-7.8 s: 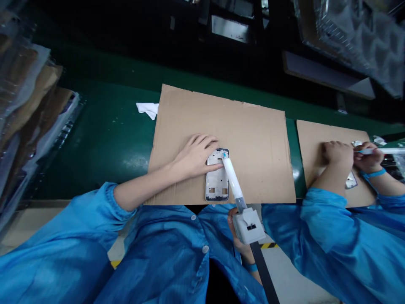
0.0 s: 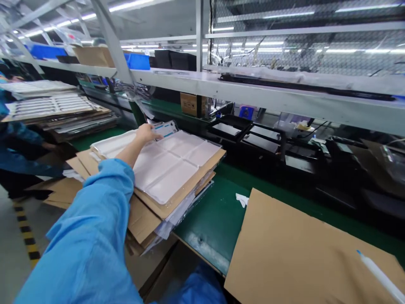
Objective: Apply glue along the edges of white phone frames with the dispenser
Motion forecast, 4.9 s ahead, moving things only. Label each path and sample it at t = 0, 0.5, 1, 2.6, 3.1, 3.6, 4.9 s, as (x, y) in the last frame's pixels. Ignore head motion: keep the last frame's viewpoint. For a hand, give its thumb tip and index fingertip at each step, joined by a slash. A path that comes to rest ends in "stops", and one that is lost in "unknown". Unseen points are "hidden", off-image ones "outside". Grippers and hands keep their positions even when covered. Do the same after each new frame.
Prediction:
white phone frame: (165, 130) (146, 207) (211, 261) (303, 266) stops
left hand: (166, 130)/(156, 130) (129, 192)/(117, 179) (217, 225)/(230, 238) (305, 251)/(298, 238) stops

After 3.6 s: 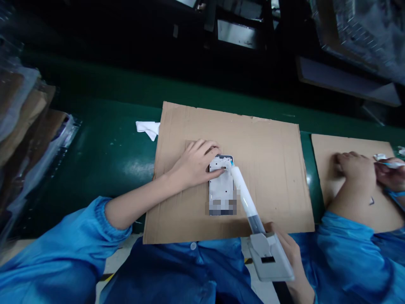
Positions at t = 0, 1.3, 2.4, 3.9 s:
right hand: (255, 254)/(263, 250) (255, 238)/(258, 240) (253, 239)/(258, 238) (252, 241)/(257, 240)

